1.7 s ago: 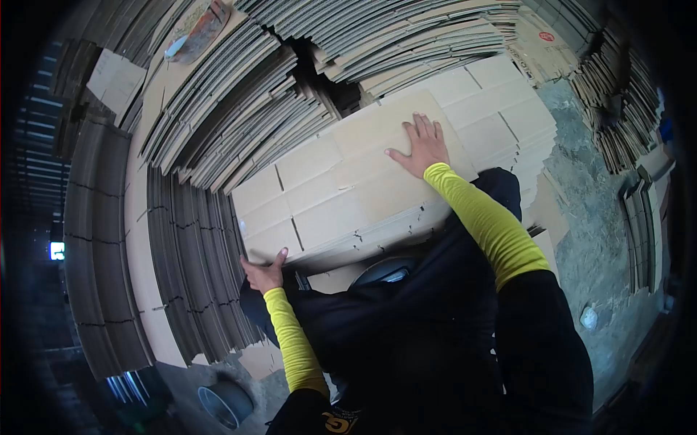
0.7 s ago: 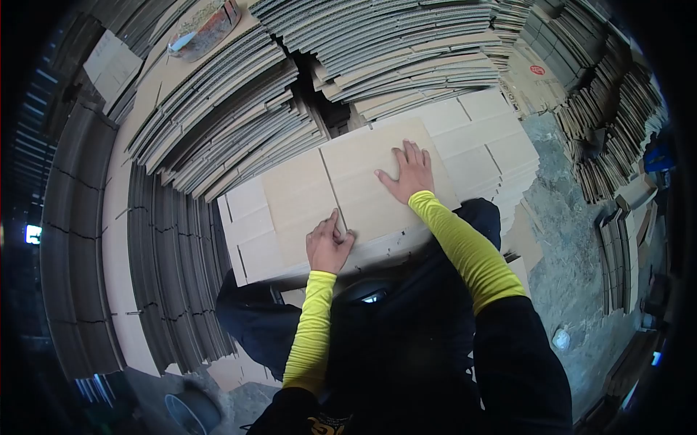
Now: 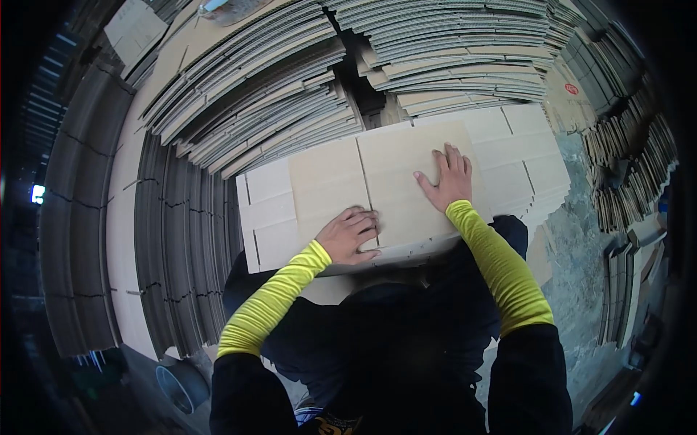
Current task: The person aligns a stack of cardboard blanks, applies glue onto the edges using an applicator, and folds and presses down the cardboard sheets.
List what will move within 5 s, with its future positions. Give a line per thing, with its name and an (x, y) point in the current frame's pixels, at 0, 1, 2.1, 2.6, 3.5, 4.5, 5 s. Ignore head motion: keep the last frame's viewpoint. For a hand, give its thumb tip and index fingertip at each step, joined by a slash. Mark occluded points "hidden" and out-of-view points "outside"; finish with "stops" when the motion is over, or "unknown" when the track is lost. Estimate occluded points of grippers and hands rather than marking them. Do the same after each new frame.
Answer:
folded cardboard box blank: (376, 190) (377, 191) (369, 190) (374, 188) (373, 193) (373, 212) (372, 208)
left hand: (379, 250)/(376, 232) (364, 249)/(359, 210) (362, 253)/(330, 205) (362, 254)/(333, 206) (364, 255)/(331, 207) (368, 248)/(335, 205) unknown
right hand: (419, 175)/(439, 151) (416, 176)/(437, 150) (387, 251)/(374, 233) (392, 254)/(381, 238) (389, 251)/(378, 205) stops

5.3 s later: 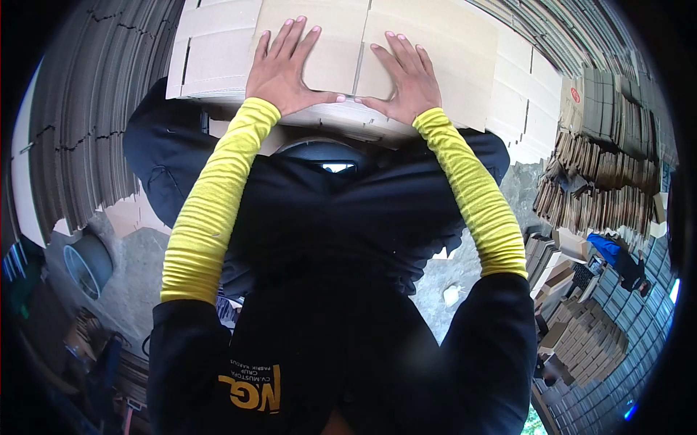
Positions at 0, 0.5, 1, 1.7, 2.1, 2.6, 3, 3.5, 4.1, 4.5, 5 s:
folded cardboard box blank: (368, 49) (372, 41) (372, 40) (375, 36) (376, 33) (375, 30) (381, 31) stops

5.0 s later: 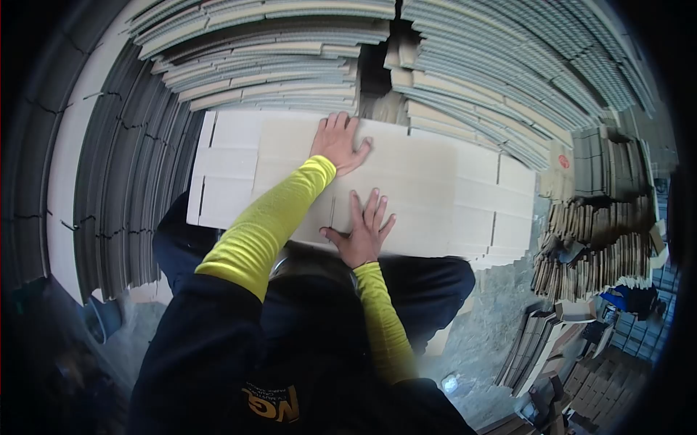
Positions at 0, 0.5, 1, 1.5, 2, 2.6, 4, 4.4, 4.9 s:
left hand: (366, 142)/(355, 121) (372, 163)/(353, 137) (376, 165)/(357, 140) (336, 156)/(332, 140) (306, 243)/(290, 210) unknown
right hand: (321, 232)/(355, 192) (321, 232)/(354, 193) (322, 231)/(356, 194) (319, 230)/(354, 188) (330, 221)/(354, 196) (325, 250)/(332, 228) (330, 254)/(334, 233) stops

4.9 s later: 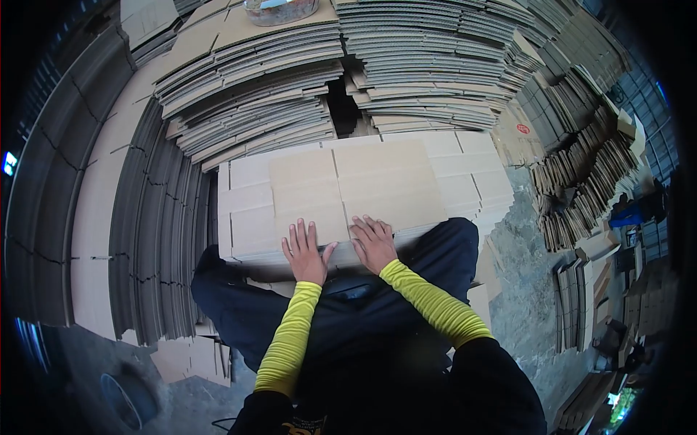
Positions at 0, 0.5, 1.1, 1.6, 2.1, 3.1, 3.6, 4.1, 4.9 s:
folded cardboard box blank: (354, 190) (352, 193) (358, 165) (522, 114) (508, 328) (441, 325) (463, 316) hidden hidden
left hand: (334, 244)/(310, 222) (337, 244)/(310, 221) (258, 244)/(253, 234) (292, 235)/(285, 231) (301, 237)/(291, 230) (315, 251)/(297, 233) (318, 250)/(298, 236) (150, 303)/(137, 309) (120, 316)/(113, 338)
right hand: (353, 244)/(351, 228) (348, 243)/(347, 228) (362, 191)/(361, 173) (589, 147)/(583, 139) (538, 342)/(534, 343) (462, 336)/(453, 333) (478, 322)/(478, 329) (476, 198)/(473, 194) (426, 198)/(427, 198)

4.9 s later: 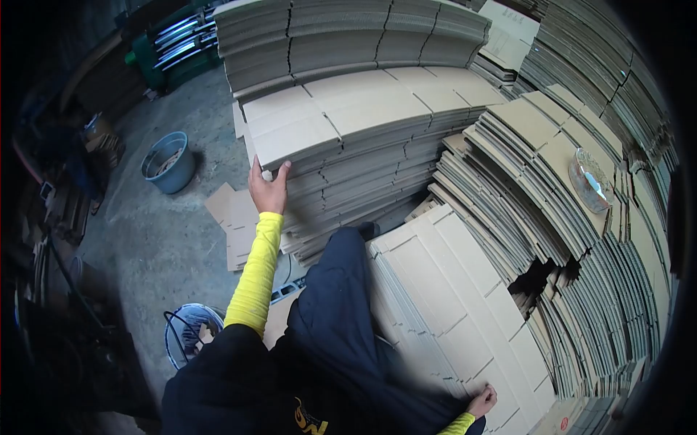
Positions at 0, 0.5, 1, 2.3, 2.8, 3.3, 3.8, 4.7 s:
bundle of flat cardboard blanks: hidden outside outside (374, 10) (407, 103) (426, 124) (427, 158) (491, 286)
left hand: (287, 162)/(255, 155) (246, 27)/(216, 25) (232, 22)/(217, 23) (330, 34)/(362, 7) (402, 291)/(446, 269) (338, 184)/(338, 194) (343, 102)/(372, 108) (432, 266)/(440, 287)
right hand: (489, 386)/(488, 386) (488, 389)/(489, 389) (485, 388)/(485, 386) (488, 372)/(489, 371) (492, 114)/(448, 111) (446, 211)/(461, 193) (440, 365)/(467, 334) (534, 413)/(566, 409)

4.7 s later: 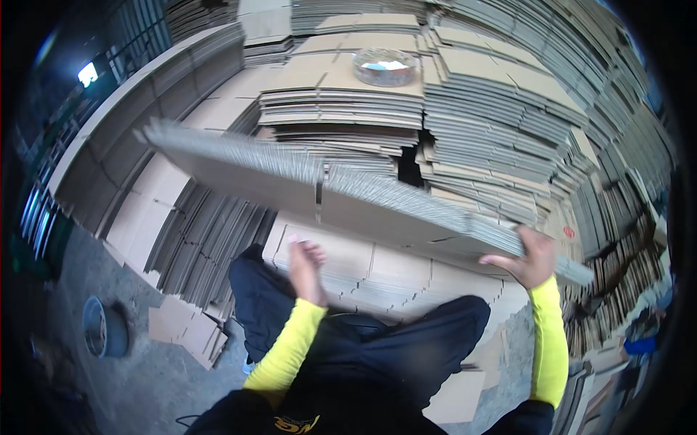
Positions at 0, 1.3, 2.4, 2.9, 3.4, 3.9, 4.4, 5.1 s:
bundle of flat cardboard blanks: (365, 209) (432, 252) (388, 227) (373, 217) (377, 220) (380, 219) (375, 221) (382, 225)
left hand: (288, 238)/(311, 246) (217, 175)/(219, 170) (256, 180)/(267, 179) (259, 167)/(276, 181) (277, 159)/(287, 175) (239, 199)/(244, 201) (247, 182)/(263, 193) (238, 214)/(255, 211)
right hand: (484, 262)/(513, 233) (572, 265)/(563, 268) (421, 236)/(448, 212) (423, 236)/(452, 211) (424, 238)/(457, 224) (424, 240)/(458, 227) (424, 240)/(458, 227) (433, 231)/(459, 209)

